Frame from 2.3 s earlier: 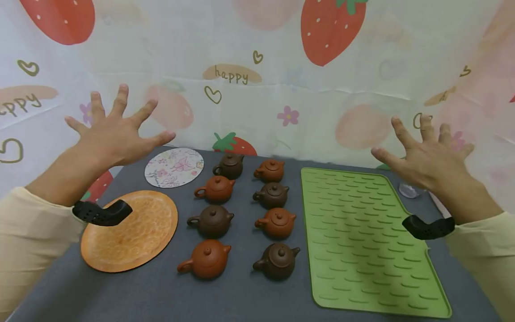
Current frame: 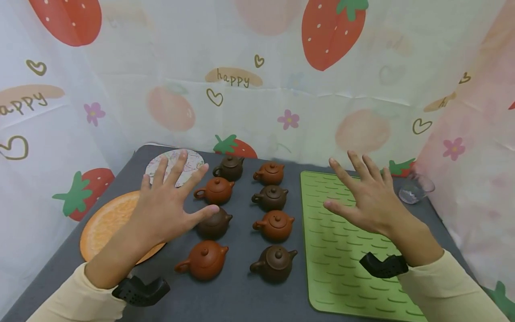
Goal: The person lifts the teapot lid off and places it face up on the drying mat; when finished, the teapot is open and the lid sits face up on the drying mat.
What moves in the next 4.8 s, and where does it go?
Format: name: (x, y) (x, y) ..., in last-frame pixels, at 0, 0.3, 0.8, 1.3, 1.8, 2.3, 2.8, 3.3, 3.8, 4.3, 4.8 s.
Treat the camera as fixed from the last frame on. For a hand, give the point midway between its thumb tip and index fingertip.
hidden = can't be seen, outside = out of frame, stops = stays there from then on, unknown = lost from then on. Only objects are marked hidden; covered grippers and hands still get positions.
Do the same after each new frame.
left hand: (212, 185) (219, 197) (228, 211) (240, 218) (252, 230) (261, 237) (263, 242) (262, 249) (261, 257) stops
right hand: (321, 180) (316, 190) (310, 200) (304, 210) (295, 220) (288, 230) (280, 238) (275, 244) (272, 247) (272, 249) (281, 243)

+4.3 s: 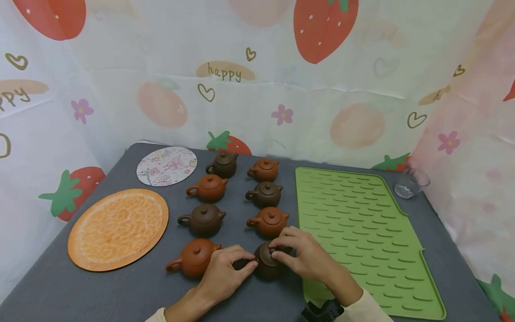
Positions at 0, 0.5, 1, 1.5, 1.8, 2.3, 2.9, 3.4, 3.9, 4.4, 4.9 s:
dark brown teapot lid: (270, 253) (274, 247) (278, 237) (288, 230) (302, 225) (326, 228) (351, 239) (368, 255) (381, 274) (389, 287) (395, 289)
right hand: (266, 247) (275, 240) (277, 224) (286, 227) (297, 218) (318, 223) (340, 232) (355, 245) (364, 265) (374, 275) (380, 277)

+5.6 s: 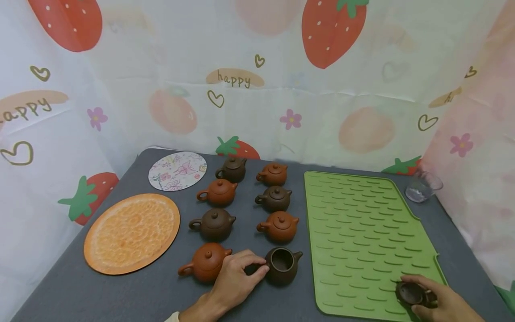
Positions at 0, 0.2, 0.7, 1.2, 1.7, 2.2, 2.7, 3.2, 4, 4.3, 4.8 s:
left hand: (265, 259) (266, 258) (258, 248) (227, 237) (206, 238) (204, 243) (208, 247) (211, 250) stops
right hand: (389, 282) (389, 280) (397, 261) (380, 242) (341, 236) (291, 232) (246, 233) (214, 240) (206, 249) (206, 248) (211, 237)

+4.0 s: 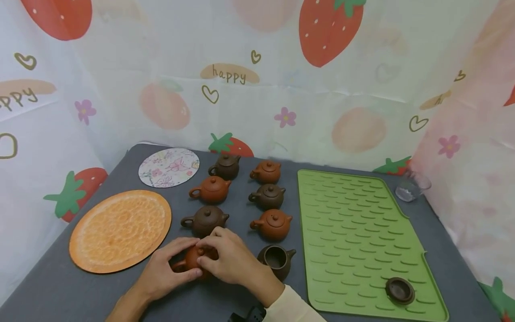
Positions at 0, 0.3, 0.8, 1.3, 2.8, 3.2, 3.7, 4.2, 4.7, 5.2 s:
red clay teapot lid: (200, 254) (201, 253) (199, 245) (206, 236) (257, 221) (278, 224) (310, 232) (332, 247) (346, 263) (355, 283)
right hand: (198, 247) (199, 246) (204, 235) (214, 230) (251, 213) (273, 216) (302, 224) (320, 237) (332, 252) (338, 272)

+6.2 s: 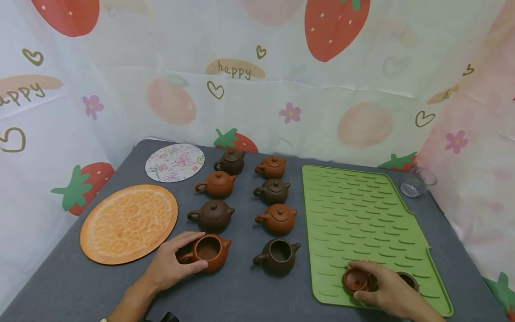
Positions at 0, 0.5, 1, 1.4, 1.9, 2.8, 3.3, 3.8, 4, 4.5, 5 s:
small red clay teapot lid: (280, 213) (280, 213) (280, 213) (280, 213) (280, 213) (280, 213) (278, 212) (279, 210) (279, 206) (287, 201) (295, 197)
left hand: (209, 241) (205, 235) (220, 208) (244, 189) (259, 189) (263, 208) (262, 213) stops
right hand: (340, 270) (347, 261) (344, 229) (321, 203) (295, 192) (276, 203) (273, 208) (276, 205) (278, 203) (285, 194) (290, 191)

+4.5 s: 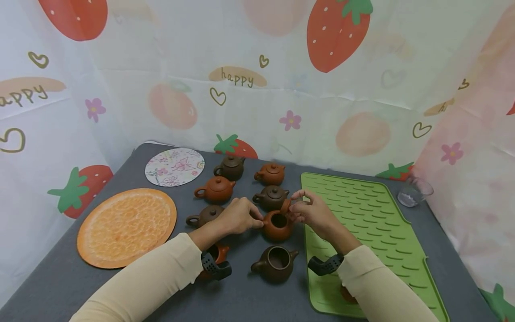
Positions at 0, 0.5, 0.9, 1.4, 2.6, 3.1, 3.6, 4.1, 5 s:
small red clay teapot lid: (286, 207) (294, 203) (305, 205) (328, 213) (363, 233) (371, 249) (375, 259) stops
right hand: (284, 200) (290, 197) (297, 199) (319, 211) (351, 228) (358, 245) (362, 253) (363, 254) (362, 242)

